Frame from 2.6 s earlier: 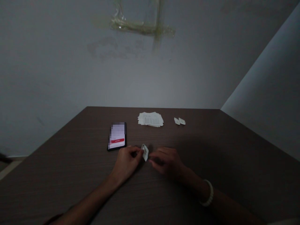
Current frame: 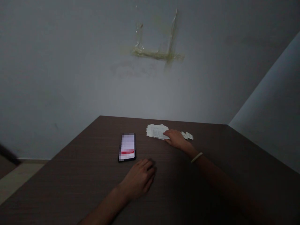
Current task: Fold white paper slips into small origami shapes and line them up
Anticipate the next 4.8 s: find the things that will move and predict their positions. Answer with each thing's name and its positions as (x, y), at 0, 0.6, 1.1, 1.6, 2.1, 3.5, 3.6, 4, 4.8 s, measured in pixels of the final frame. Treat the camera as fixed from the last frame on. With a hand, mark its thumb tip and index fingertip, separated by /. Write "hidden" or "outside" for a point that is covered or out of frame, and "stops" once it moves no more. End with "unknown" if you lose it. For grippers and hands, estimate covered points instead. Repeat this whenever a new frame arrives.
white printed paper slip: (159, 132) (159, 132) (160, 132) (161, 131) (161, 130) (158, 132) (158, 132) (155, 145) (156, 165)
left hand: (153, 176)/(156, 174) (154, 175)/(157, 174) (153, 176)/(156, 174) (153, 175)/(157, 173) (153, 175)/(156, 173) (149, 168)/(150, 169) (149, 169)/(149, 170) (145, 165)/(148, 164) (150, 168)/(151, 163)
right hand: (165, 140)/(164, 134) (168, 141)/(165, 134) (170, 139)/(168, 137) (170, 135)/(170, 135) (172, 136)/(172, 137) (165, 138)/(166, 138) (164, 137)/(166, 137) (162, 153)/(162, 155) (165, 167)/(162, 165)

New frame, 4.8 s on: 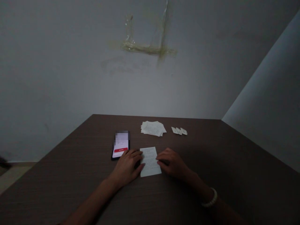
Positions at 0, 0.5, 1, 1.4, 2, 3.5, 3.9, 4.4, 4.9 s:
white printed paper slip: (150, 161) (151, 163) (150, 168) (150, 168) (149, 167) (152, 159) (152, 159) (152, 162) (152, 166)
left hand: (143, 164)/(144, 159) (143, 165)/(144, 156) (142, 164)/(145, 156) (142, 164)/(145, 154) (140, 164)/(145, 148) (144, 158)/(143, 160) (143, 158)/(143, 159) (143, 159)/(144, 160) (143, 158)/(147, 160)
right hand: (159, 163)/(156, 161) (159, 167)/(155, 157) (158, 174)/(153, 156) (158, 173)/(153, 154) (158, 171)/(156, 146) (159, 157)/(159, 156) (160, 156)/(159, 155) (161, 156)/(161, 157) (160, 159)/(155, 158)

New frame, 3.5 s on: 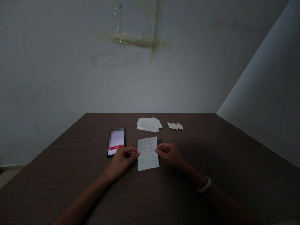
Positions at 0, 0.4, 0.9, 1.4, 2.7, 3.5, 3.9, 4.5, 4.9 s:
white printed paper slip: (148, 154) (148, 154) (148, 157) (148, 160) (149, 152) (149, 154) (150, 153) (149, 164) (149, 163)
left hand: (140, 154)/(139, 155) (139, 153)/(139, 154) (139, 154)/(140, 156) (138, 154)/(143, 155) (140, 154)/(141, 154) (142, 168)/(148, 166) (145, 169)/(150, 166) (144, 154)/(144, 156) (144, 155)/(144, 157)
right hand: (155, 152)/(155, 151) (156, 151)/(155, 150) (157, 151)/(157, 152) (156, 153)/(151, 153) (155, 150)/(155, 145) (155, 147)/(157, 143) (154, 148)/(158, 141) (153, 157)/(154, 145) (152, 153)/(153, 146)

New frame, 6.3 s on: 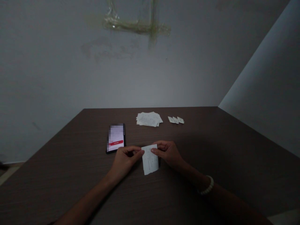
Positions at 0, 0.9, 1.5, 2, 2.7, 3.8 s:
white printed paper slip: (150, 159) (150, 160) (149, 160) (149, 160) (148, 157) (148, 151)

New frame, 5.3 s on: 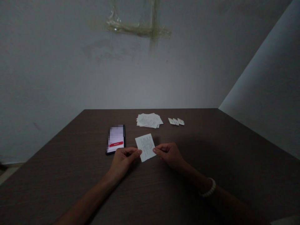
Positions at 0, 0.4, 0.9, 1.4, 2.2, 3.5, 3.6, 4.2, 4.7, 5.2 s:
white printed paper slip: (146, 148) (145, 147) (146, 156) (151, 160) (151, 161) (154, 160) stops
left hand: (143, 151)/(142, 158) (143, 151)/(142, 157) (139, 149)/(139, 147) (143, 162)/(144, 156) (143, 165)/(144, 155) (148, 163)/(148, 153) (148, 163)/(148, 153) (148, 163)/(148, 155) (150, 168)/(148, 154) (150, 168)/(148, 154)
right hand: (153, 150)/(152, 153) (152, 150)/(151, 152) (154, 155)/(151, 157) (157, 154)/(155, 154) (154, 161)/(144, 155) (156, 157)/(148, 154) (156, 157)/(148, 154) (175, 155)/(162, 153) (162, 156)/(157, 152) (161, 166)/(155, 153)

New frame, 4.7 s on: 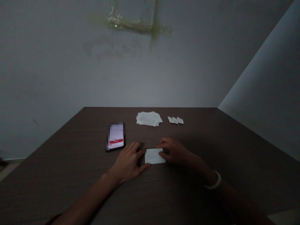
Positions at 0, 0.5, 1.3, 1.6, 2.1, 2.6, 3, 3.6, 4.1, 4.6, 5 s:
white printed paper slip: (155, 156) (154, 156) (154, 156) (154, 156) (155, 156) (153, 156) (153, 148) (149, 148) (150, 156) (153, 161) (153, 164)
left hand: (150, 165)/(148, 152) (149, 165)/(147, 151) (150, 165)/(148, 152) (149, 165)/(148, 152) (150, 165)/(148, 153) (150, 160)/(148, 147) (146, 153)/(143, 143) (144, 149)/(143, 148) (146, 152)/(148, 153) (147, 152)/(147, 154) (147, 154)/(148, 157)
right hand: (161, 154)/(157, 150) (160, 163)/(154, 150) (160, 163)/(155, 150) (160, 160)/(155, 150) (161, 158)/(155, 149) (159, 156)/(155, 154) (160, 146)/(158, 146) (162, 143)/(159, 148) (156, 151)/(156, 153) stops

